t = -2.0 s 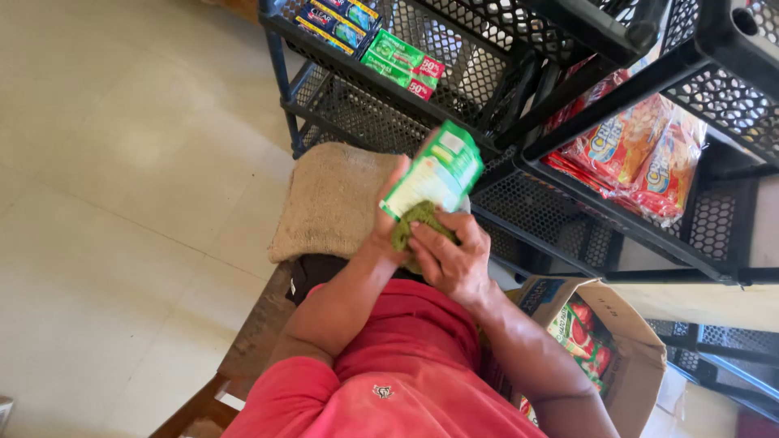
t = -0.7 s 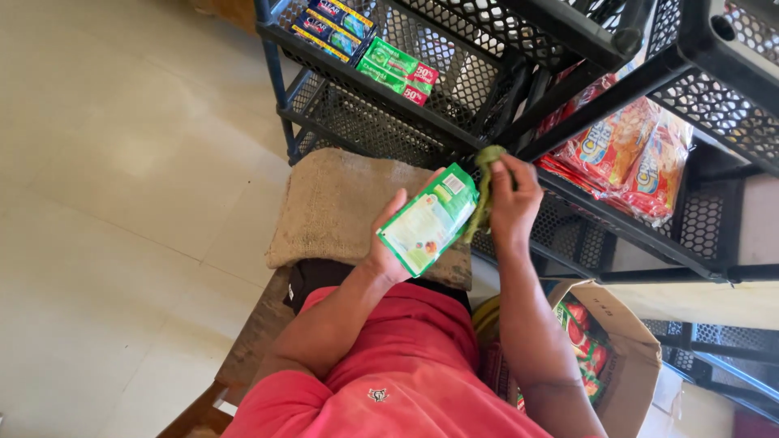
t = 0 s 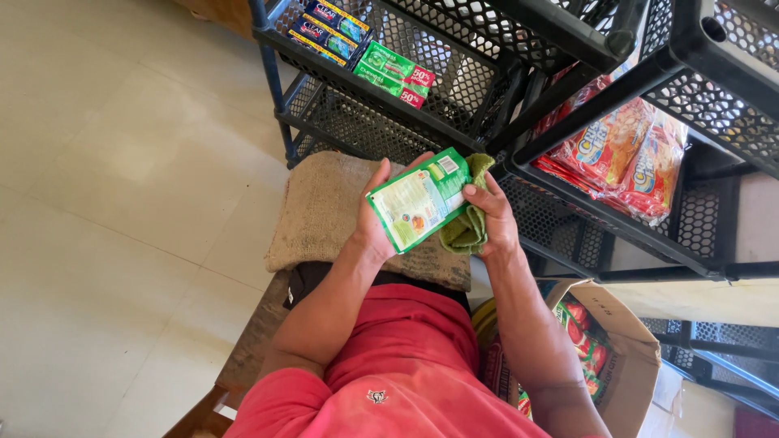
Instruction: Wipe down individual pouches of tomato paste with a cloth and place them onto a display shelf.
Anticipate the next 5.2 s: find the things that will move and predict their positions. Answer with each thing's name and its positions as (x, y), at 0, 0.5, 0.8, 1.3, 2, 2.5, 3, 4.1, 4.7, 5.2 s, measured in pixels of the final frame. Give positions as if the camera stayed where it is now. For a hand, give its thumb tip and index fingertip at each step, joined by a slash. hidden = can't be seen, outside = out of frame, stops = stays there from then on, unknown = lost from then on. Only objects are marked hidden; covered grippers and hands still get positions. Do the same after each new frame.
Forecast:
green tomato paste pouch: (421, 201) (404, 214) (393, 209) (417, 204) (411, 241) (403, 248) (393, 212) (392, 235) (392, 228) (402, 235)
olive green cloth: (470, 213) (428, 224) (429, 233) (397, 229) (431, 191) (425, 199) (406, 235) (437, 207) (437, 225) (444, 210)
left hand: (383, 159)/(428, 152) (386, 184)/(403, 195) (370, 164)/(407, 175) (398, 176)/(428, 181) (403, 201)/(423, 207) (394, 206)/(409, 205) (351, 177)/(407, 158) (367, 207)/(408, 170) (373, 204)/(395, 173) (386, 211)/(416, 204)
right hand: (465, 190)/(472, 168) (415, 240)/(425, 208) (408, 260)/(413, 217) (391, 250)/(383, 219) (424, 207)/(422, 184) (416, 219)/(412, 201) (392, 256)/(393, 231) (428, 222)/(436, 199) (437, 224)/(439, 204) (438, 211)/(448, 192)

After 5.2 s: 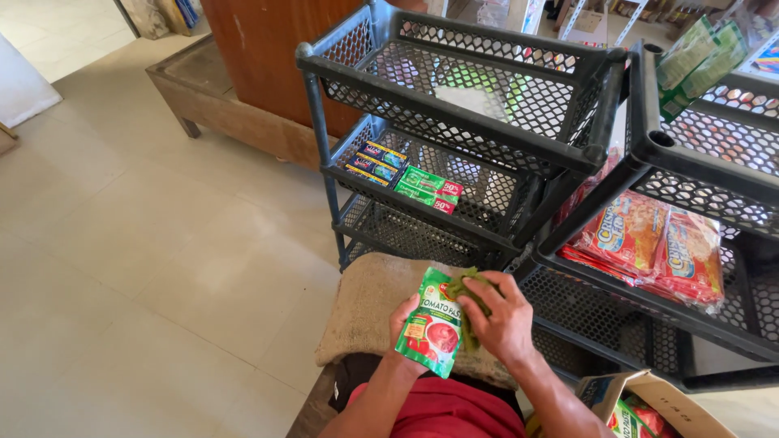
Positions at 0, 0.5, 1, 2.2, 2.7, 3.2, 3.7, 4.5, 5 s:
green tomato paste pouch: (433, 321) (431, 327) (430, 325) (431, 322) (434, 321) (435, 313) (446, 315) (491, 283) (512, 265)
olive green cloth: (466, 296) (453, 303) (442, 313) (439, 315) (439, 318) (431, 329) (457, 305) (510, 319) (526, 305)
folded burlap sack: (386, 309) (386, 309) (386, 309) (386, 309) (386, 309) (386, 309) (386, 309) (386, 309) (410, 312)
left hand: (418, 299)/(444, 293) (419, 304)/(444, 296) (419, 303)/(437, 303) (417, 304)/(437, 295) (420, 305)/(446, 291) (414, 297)/(435, 294) (421, 296)/(456, 294) (452, 309)/(450, 288) (478, 361)/(480, 345)
right hand: (461, 296)/(468, 280) (446, 309)/(448, 290) (436, 327)/(435, 306) (437, 332)/(435, 310) (438, 333)/(437, 312) (430, 346)/(428, 326) (448, 316)/(451, 297) (502, 295)/(500, 281) (525, 279)/(528, 269)

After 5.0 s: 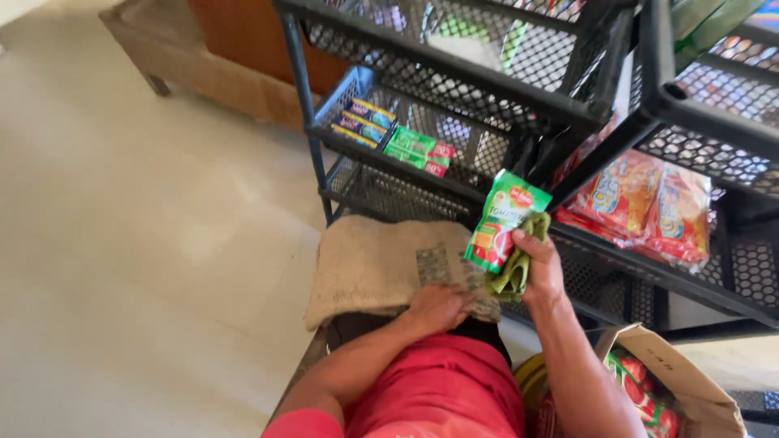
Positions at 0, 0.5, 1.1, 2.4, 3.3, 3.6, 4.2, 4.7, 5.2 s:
green tomato paste pouch: (505, 221) (503, 220) (448, 255) (444, 254) (452, 249) (463, 276) (468, 289) (438, 242) (448, 276)
olive green cloth: (517, 262) (515, 256) (483, 276) (468, 253) (427, 279) (467, 238) (460, 247) (426, 273) (455, 246)
left hand: (466, 316)/(468, 301) (498, 333)/(516, 339) (411, 252)/(450, 238) (422, 243)/(453, 238) (434, 254)/(453, 255) (439, 258)/(467, 256) (452, 265)/(483, 272) (414, 241)/(441, 244) (434, 250)/(457, 251)
right hand: (518, 235)/(521, 225) (516, 235)/(514, 218) (458, 262)/(467, 237) (460, 240)/(465, 226) (425, 295)/(425, 276) (468, 249)/(475, 229) (467, 251)/(472, 233) (425, 293)/(426, 268) (449, 260)/(462, 239)

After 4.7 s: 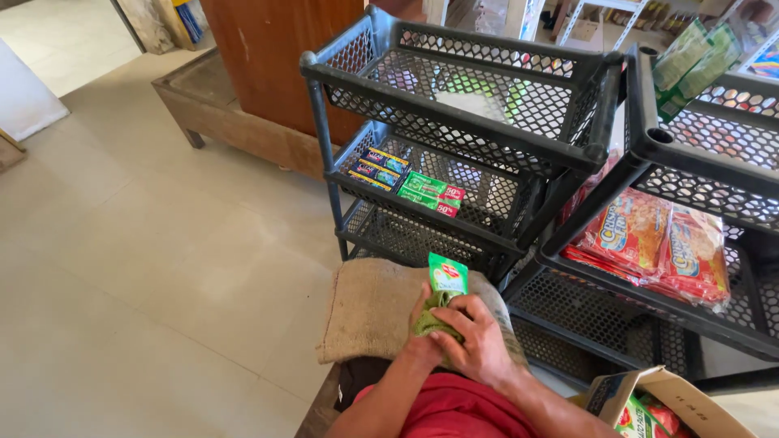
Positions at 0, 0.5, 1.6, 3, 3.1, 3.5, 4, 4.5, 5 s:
green tomato paste pouch: (447, 287) (458, 320) (458, 309) (458, 307) (462, 306) (469, 311) (447, 292) (458, 334) (456, 299)
olive green cloth: (435, 316) (463, 291) (457, 320) (440, 363) (446, 356) (444, 329) (438, 328) (458, 298) (431, 336)
left hand: (424, 286)/(450, 289) (443, 294)/(465, 295) (438, 295)/(464, 295) (436, 289)/(463, 288) (442, 294)/(461, 286) (444, 297)/(465, 295) (423, 282)/(450, 283) (447, 308)/(465, 310) (429, 294)/(450, 307)
right hand: (434, 337)/(434, 311) (457, 304)/(470, 283) (454, 330)/(455, 303) (446, 380)/(439, 349) (449, 373)/(442, 347) (444, 341)/(437, 326) (442, 345)/(431, 317) (461, 312)/(460, 285) (437, 351)/(430, 327)

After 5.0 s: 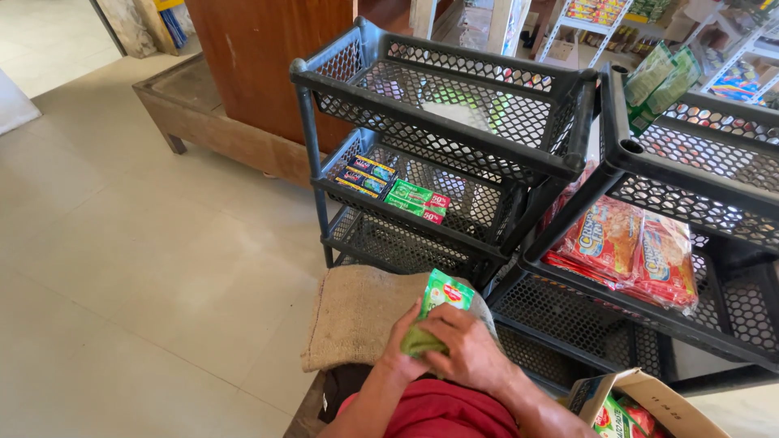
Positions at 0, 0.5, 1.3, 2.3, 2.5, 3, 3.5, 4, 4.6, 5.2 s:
green tomato paste pouch: (444, 304) (452, 325) (450, 314) (470, 306) (486, 288) (477, 291) (477, 288) (460, 295) (419, 300) (428, 297)
olive green cloth: (421, 341) (461, 308) (484, 302) (499, 333) (509, 324) (503, 325) (503, 320) (489, 322) (444, 307) (445, 310)
folded burlap sack: (389, 320) (389, 320) (389, 320) (389, 320) (411, 326) (418, 325) (416, 324) (410, 326) stops
left hand: (418, 300)/(439, 313) (443, 301)/(460, 304) (430, 305)/(459, 295) (394, 281)/(394, 265) (329, 309)/(308, 305) (327, 314)/(328, 306) (316, 323)/(318, 318) (356, 295)/(369, 284) (382, 281)/(426, 277) (392, 283)/(438, 280)
right hand: (427, 355)/(420, 331) (459, 320)/(462, 295) (479, 311)/(484, 295) (491, 324)/(487, 319) (508, 306)/(504, 299) (501, 311)/(493, 301) (501, 308)/(491, 298) (484, 312)/(474, 301) (436, 313)/(441, 295) (446, 320)/(444, 299)

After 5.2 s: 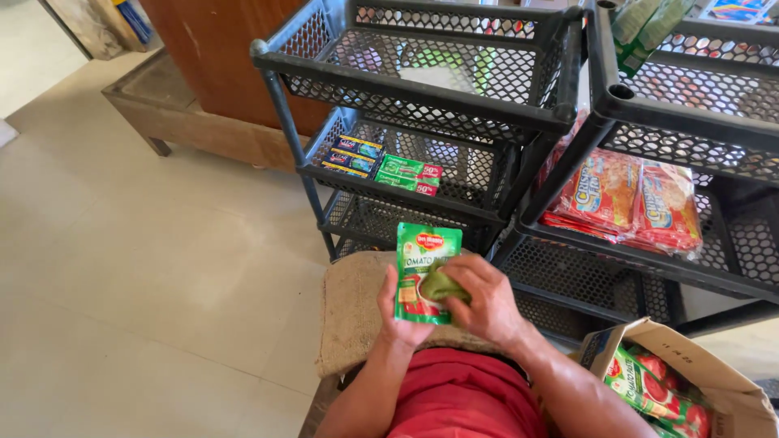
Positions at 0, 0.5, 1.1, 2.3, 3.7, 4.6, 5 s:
green tomato paste pouch: (426, 273) (426, 279) (440, 286) (440, 291) (422, 279) (450, 300) (448, 292)
olive green cloth: (443, 285) (453, 271) (475, 256) (470, 264) (442, 304) (470, 257) (431, 311)
left hand: (387, 263)/(434, 254) (389, 266)/(432, 252) (410, 275)/(449, 262) (411, 277)/(450, 265) (386, 272)/(428, 260) (413, 281)/(462, 280) (407, 281)/(446, 290)
right hand: (445, 294)/(440, 274) (454, 283)/(452, 263) (475, 268)/(476, 244) (468, 275)/(472, 254) (446, 319)/(437, 291) (470, 269)/(474, 248) (440, 321)/(429, 293)

